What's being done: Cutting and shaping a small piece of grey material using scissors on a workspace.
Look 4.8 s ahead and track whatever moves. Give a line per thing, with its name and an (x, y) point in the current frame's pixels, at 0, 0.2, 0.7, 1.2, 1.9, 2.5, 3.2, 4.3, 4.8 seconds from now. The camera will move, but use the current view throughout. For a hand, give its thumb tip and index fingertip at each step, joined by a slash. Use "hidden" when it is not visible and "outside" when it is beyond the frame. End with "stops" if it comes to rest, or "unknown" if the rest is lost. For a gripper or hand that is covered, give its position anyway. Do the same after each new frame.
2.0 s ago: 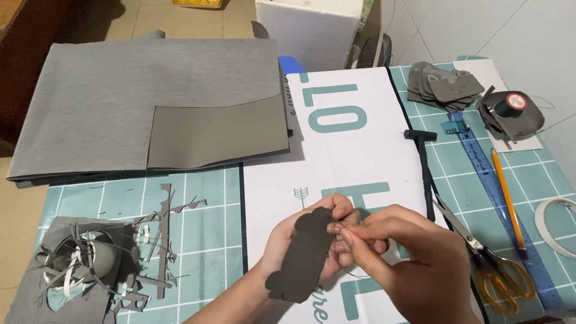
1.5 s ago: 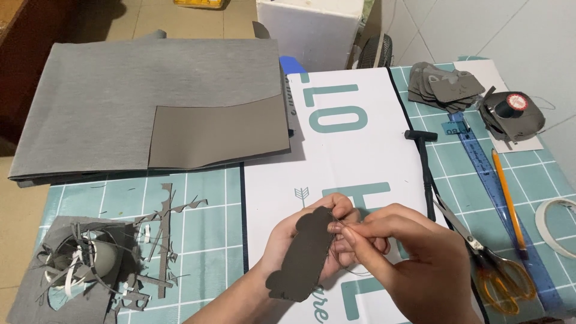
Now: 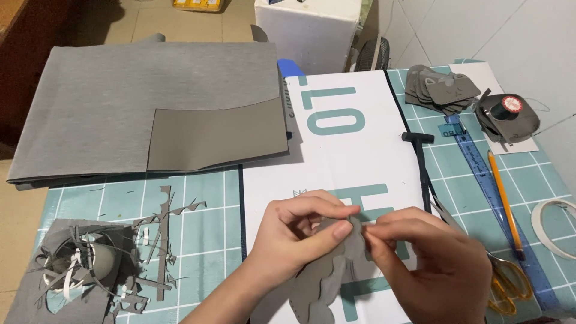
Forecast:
small grey scalloped fabric piece: (324, 274) (326, 274) (340, 248) (340, 262) (339, 256) (334, 257) (338, 256) (340, 246) (337, 227)
sewing needle: (364, 226) (367, 228) hidden hidden (359, 217) (354, 214) hidden (389, 227) (374, 218)
left hand: (349, 227)/(355, 213) (356, 238)/(363, 221) (354, 227)/(357, 195) (358, 229)/(363, 210) (354, 221)/(353, 218) (347, 215)/(342, 222) (352, 218)/(349, 222) (346, 216)/(344, 221) (333, 200)/(329, 203)
right hand: (370, 232)/(370, 231) (374, 238)/(372, 234) (374, 229)/(369, 220) (375, 228)/(371, 227) (365, 222)/(366, 218) (357, 221)/(360, 216) (378, 217)/(362, 228) (377, 227)/(380, 245) (433, 255)/(448, 262)

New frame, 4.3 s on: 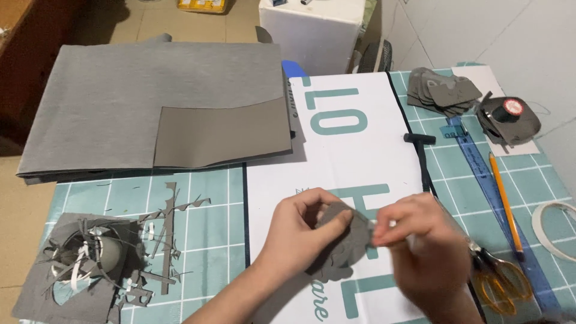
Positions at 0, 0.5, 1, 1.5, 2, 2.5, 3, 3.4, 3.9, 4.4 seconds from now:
small grey scalloped fabric piece: (342, 242) (339, 224) (345, 227) (346, 230) (348, 217) (347, 213) (345, 209) (346, 215) (349, 217) (350, 234)
sewing needle: (390, 223) (376, 215) (363, 207) (361, 207) (362, 209) (362, 210) (359, 213) (360, 214) (362, 218) (374, 216)
left hand: (348, 213)/(346, 218) (336, 197)/(331, 200) (345, 205)/(351, 198) (347, 206)/(350, 199) (341, 210)/(346, 207) (344, 217)/(348, 212) (331, 207)/(344, 206) (338, 210)/(346, 210) (333, 209)/(350, 214) (348, 216)/(359, 225)
right hand: (378, 224)/(382, 241) (432, 250)/(447, 256) (376, 220)/(374, 218) (371, 221)/(369, 221) (367, 222)/(367, 221) (364, 230)/(365, 214) (367, 231)/(360, 222) (362, 234)/(359, 222) (366, 234)/(367, 221) (372, 225)/(369, 223)

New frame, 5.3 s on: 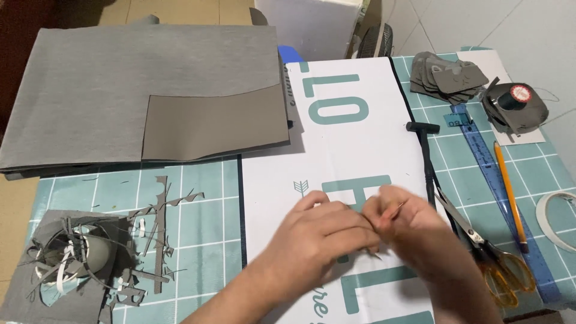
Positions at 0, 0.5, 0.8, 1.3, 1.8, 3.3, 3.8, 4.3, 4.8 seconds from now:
small grey scalloped fabric piece: (354, 249) (370, 278) (374, 278) (381, 282) (346, 195) (317, 205) stops
sewing needle: (398, 208) (475, 168) (504, 154) (502, 146) (537, 195) (327, 177) (330, 178) (354, 198) (326, 177)
orange-handled scissors: (485, 249) (485, 249) (485, 249) (485, 249) (485, 249) (510, 261) (420, 264) (370, 244) (401, 229)
left hand: (369, 237)/(377, 244) (379, 246)/(382, 238) (377, 242)/(378, 238) (380, 261)/(390, 232) (347, 218)/(369, 218) (336, 192)/(353, 179) (339, 195)/(358, 184) (353, 208)/(371, 202) (332, 194)/(351, 184)
right hand: (373, 223)/(378, 230) (441, 197)/(462, 171) (467, 172)/(490, 162) (471, 160)/(492, 160) (560, 174)/(573, 184) (512, 291)/(527, 276) (424, 304)/(434, 276) (385, 277)/(420, 268) (406, 262)/(430, 243)

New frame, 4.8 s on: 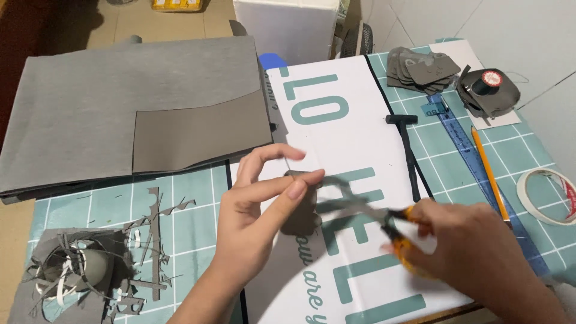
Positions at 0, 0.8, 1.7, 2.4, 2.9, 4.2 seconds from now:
sewing needle: (290, 169) (309, 182) (310, 180) (260, 173) (270, 192) (270, 192)
left hand: (301, 185)/(320, 175) (320, 202)/(344, 191) (319, 197)/(338, 185) (253, 187)/(250, 205) (333, 302)/(331, 290) (46, 277)/(24, 256)
right hand: (391, 248)/(413, 229) (333, 231)/(318, 204) (342, 229)/(345, 228) (379, 237)/(382, 241) (354, 280)/(356, 288) (373, 268)/(354, 248)

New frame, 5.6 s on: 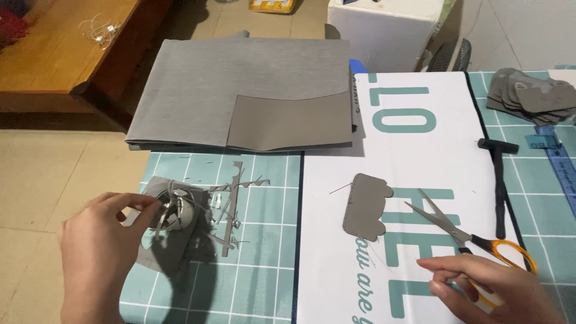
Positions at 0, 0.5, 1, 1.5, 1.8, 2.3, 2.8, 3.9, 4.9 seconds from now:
small grey scalloped fabric piece: (366, 207) (366, 207) (366, 207) (366, 207) (374, 206) (372, 208) (371, 207) (385, 204) (378, 191)
left hand: (155, 204)/(154, 212) (162, 210)/(173, 209) (233, 200)/(232, 185) (388, 221)/(393, 220) (390, 228)/(393, 228) (392, 236)/(388, 243) (395, 232)/(403, 217) (380, 217)/(386, 220) (357, 197)/(356, 205)
right hand: (435, 286)/(420, 263) (435, 283)/(418, 262) (364, 273)/(373, 245) (399, 240)/(400, 237) (415, 218)/(411, 223) (404, 226)/(404, 220) (394, 232)/(391, 221) (394, 228)/(394, 227) (431, 226)/(430, 231)

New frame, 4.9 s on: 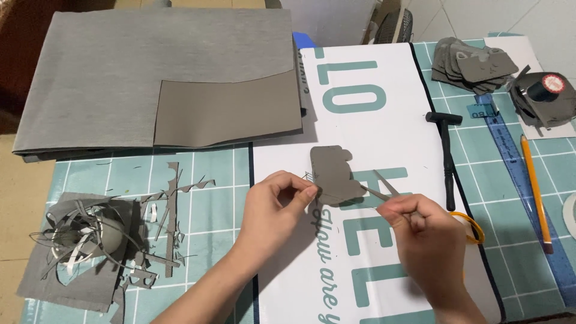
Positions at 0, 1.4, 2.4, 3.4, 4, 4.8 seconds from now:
small grey scalloped fabric piece: (335, 176) (366, 190) (367, 199) (365, 196) (364, 197) (363, 208)
orange-handled scissors: (418, 216) (418, 216) (447, 251) (415, 247) (401, 244) (466, 222)
left hand: (312, 189)/(312, 197) (348, 227)/(351, 210) (335, 230)/(339, 232) (341, 221)/(341, 225) (341, 219)/(339, 226) (177, 182)/(173, 177)
right hand: (389, 209)/(388, 215) (351, 221)/(350, 215) (464, 283)/(478, 261) (433, 274)/(468, 270) (419, 272)/(445, 259) (471, 252)/(477, 228)

